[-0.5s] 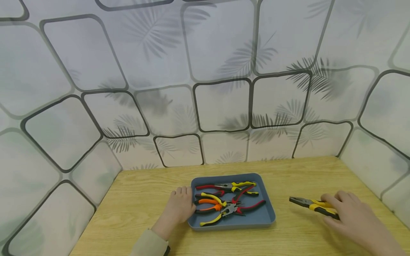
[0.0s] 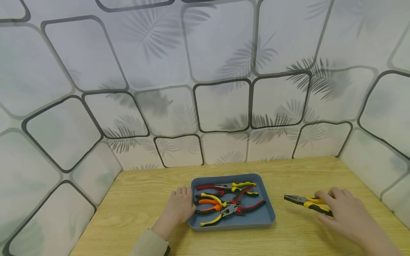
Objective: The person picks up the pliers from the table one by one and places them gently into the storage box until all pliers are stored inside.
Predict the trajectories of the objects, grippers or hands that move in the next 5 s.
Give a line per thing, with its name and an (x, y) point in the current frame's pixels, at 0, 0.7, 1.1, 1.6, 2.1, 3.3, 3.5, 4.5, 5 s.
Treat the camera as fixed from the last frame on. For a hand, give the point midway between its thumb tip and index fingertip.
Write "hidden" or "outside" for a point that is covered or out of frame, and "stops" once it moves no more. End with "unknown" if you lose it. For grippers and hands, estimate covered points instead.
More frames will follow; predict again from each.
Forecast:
yellow and black combination pliers: (308, 203) (298, 198) (294, 196) (288, 193) (280, 192) (265, 194) (262, 195) (253, 198) (248, 198)
right hand: (313, 204) (303, 200) (299, 198) (293, 195) (285, 194) (270, 195) (268, 195) (259, 197) (253, 196)

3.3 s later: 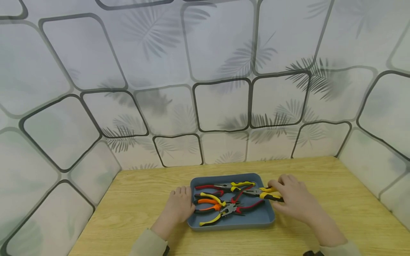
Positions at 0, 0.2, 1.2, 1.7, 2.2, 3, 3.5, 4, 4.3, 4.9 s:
yellow and black combination pliers: (265, 193) (262, 194) (253, 197) (247, 198) (241, 197) (235, 199) (232, 199) (230, 201) stops
right hand: (270, 194) (267, 195) (259, 196) (253, 196) (248, 196) (241, 196) (238, 196) (236, 198) (233, 198) (231, 195)

